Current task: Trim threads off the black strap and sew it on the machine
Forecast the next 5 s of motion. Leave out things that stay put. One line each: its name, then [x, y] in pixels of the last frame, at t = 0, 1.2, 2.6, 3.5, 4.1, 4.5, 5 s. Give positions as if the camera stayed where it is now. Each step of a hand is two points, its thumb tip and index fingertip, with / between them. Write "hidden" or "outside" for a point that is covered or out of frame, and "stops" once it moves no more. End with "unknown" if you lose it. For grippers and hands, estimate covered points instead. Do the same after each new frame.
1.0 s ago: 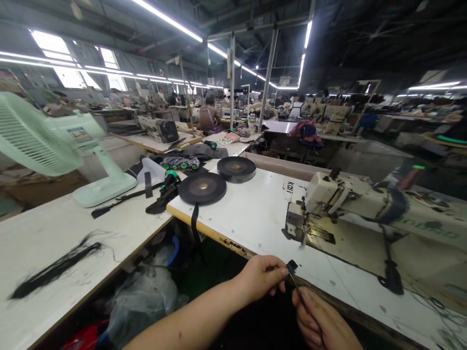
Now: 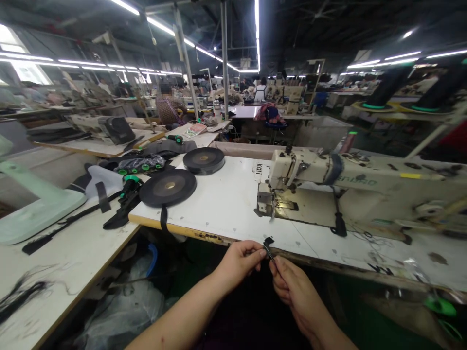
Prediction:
short black strap: [267, 245] [267, 268] [284, 257] [269, 230] [267, 231] [269, 231] [271, 229]
purple-handled thread snips: [274, 262] [296, 255] [297, 253] [291, 236] [283, 229] stops
left hand: [268, 249]/[266, 256] [269, 261]/[273, 269] [282, 256]/[284, 258] [270, 232]/[266, 236] [272, 229]/[265, 231] [273, 229]/[266, 231] [275, 226]/[268, 230]
right hand: [275, 252]/[272, 271] [283, 256]/[284, 261] [288, 253]/[287, 253] [290, 239]/[290, 240] [286, 231]/[286, 236] stops

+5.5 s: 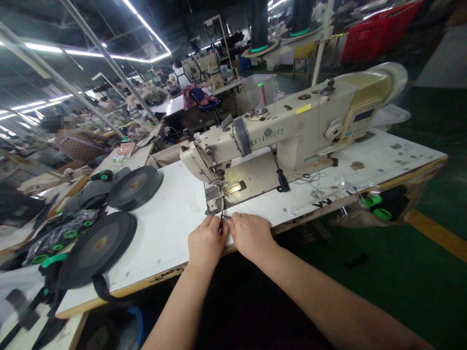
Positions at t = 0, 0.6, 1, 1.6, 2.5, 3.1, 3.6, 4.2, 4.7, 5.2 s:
short black strap: [221, 227] [221, 227] [221, 225] [221, 224] [221, 221] [221, 229] [227, 256] [220, 260] [228, 245] [232, 241]
purple-handled thread snips: [229, 219] [229, 219] [230, 218] [229, 217] [229, 214] [238, 216] [243, 223] [238, 228] [241, 219] [247, 216]
left hand: [223, 220]/[219, 227] [223, 220]/[219, 228] [223, 220]/[219, 228] [222, 219]/[219, 225] [224, 217]/[220, 224] [228, 226]/[226, 232] [225, 236]/[237, 233] [224, 241]/[233, 244] [237, 253]/[237, 241] [233, 244]/[238, 238]
right hand: [231, 220]/[237, 224] [231, 220]/[236, 225] [233, 219]/[238, 223] [232, 220]/[236, 224] [232, 214]/[236, 218] [238, 219]/[242, 217] [232, 230]/[231, 227] [227, 235]/[227, 236] [234, 228]/[235, 228] [240, 223]/[241, 226]

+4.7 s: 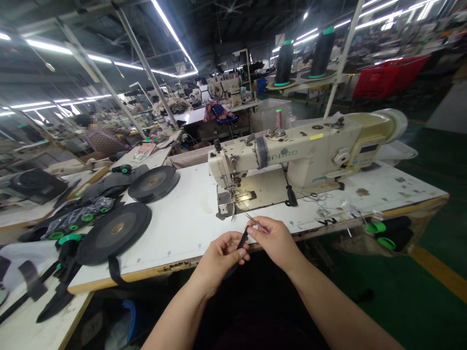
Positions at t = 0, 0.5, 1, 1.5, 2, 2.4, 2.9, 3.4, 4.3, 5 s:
short black strap: [242, 242] [245, 240] [245, 237] [244, 238] [240, 233] [233, 237] [223, 248] [219, 249] [221, 259] [227, 246]
purple-handled thread snips: [255, 222] [260, 220] [260, 222] [257, 223] [252, 236] [245, 240] [237, 242] [237, 242] [242, 236] [243, 231]
left hand: [249, 249]/[248, 240] [245, 242]/[249, 239] [241, 239]/[242, 250] [238, 241]/[240, 249] [234, 242]/[237, 245] [228, 244]/[229, 241] [214, 238]/[220, 242] [208, 246]/[215, 247] [208, 250]/[229, 250] [228, 248]/[234, 247]
right hand: [249, 227]/[248, 229] [254, 225]/[253, 228] [251, 226]/[251, 229] [249, 227]/[251, 232] [236, 240]/[240, 239] [229, 246]/[235, 242] [223, 253]/[228, 246] [223, 254]/[228, 243] [220, 243]/[229, 241] [227, 235]/[229, 236]

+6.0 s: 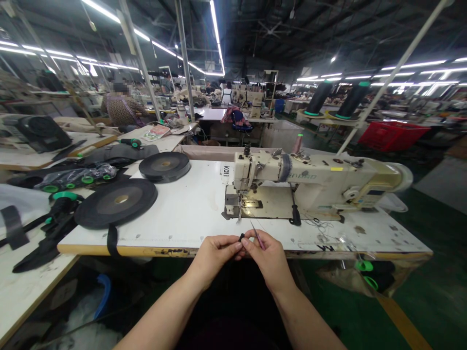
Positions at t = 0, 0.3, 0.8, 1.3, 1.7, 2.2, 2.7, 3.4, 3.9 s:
purple-handled thread snips: [257, 235] [256, 235] [259, 232] [259, 230] [245, 231] [239, 236] [240, 238] [241, 238] [245, 238]
left hand: [247, 243]/[249, 244] [247, 244]/[248, 243] [245, 244]/[243, 244] [244, 244]/[244, 246] [238, 233]/[237, 237] [236, 232]/[235, 233] [237, 232]/[237, 234] [239, 232]/[239, 234] [243, 235]/[240, 238]
right hand: [243, 238]/[244, 238] [243, 237]/[244, 239] [246, 235]/[246, 237] [247, 234]/[248, 238] [249, 235]/[244, 244] [243, 239]/[238, 250] [242, 239]/[239, 251] [244, 238]/[241, 251] [246, 237]/[244, 250]

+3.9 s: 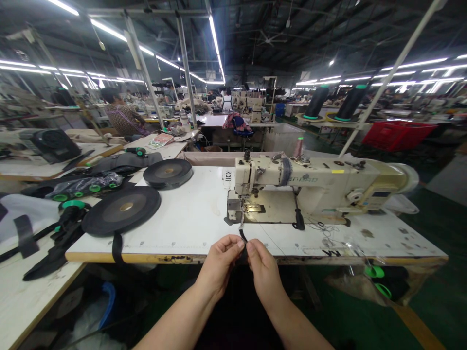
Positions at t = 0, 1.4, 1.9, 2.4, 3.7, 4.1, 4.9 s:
short black strap: [244, 243] [245, 247] [247, 250] [252, 252] [250, 247] [250, 249] [238, 247]
purple-handled thread snips: [247, 244] [247, 244] [258, 238] [269, 237] [258, 246] stops
left hand: [244, 241]/[242, 244] [247, 249]/[240, 254] [249, 252]/[243, 257] [254, 255]/[251, 255] [245, 254]/[245, 262] [243, 257]/[243, 265] [238, 251]/[237, 262]
right hand: [248, 242]/[246, 256] [249, 244]/[249, 258] [250, 242]/[250, 245] [258, 237]/[258, 243] [244, 251]/[244, 244] [246, 250]/[246, 245] unknown

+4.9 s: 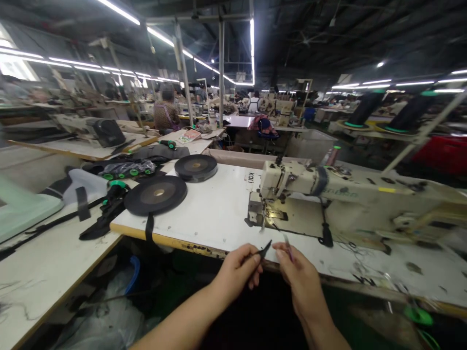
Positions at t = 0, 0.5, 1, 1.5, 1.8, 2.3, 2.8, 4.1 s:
short black strap: [263, 252] [268, 261] [269, 258] [271, 265] [271, 267] [265, 267] [273, 261] [268, 256]
purple-handled thread snips: [287, 254] [288, 252] [284, 255] [301, 242] [288, 255] [296, 250] [313, 249] [276, 254]
left hand: [264, 256]/[260, 267] [268, 263]/[263, 272] [274, 261]/[271, 266] [277, 269]/[271, 275] [275, 267]/[268, 273] [267, 271]/[264, 276] [265, 269]/[258, 277] [274, 247]/[266, 247]

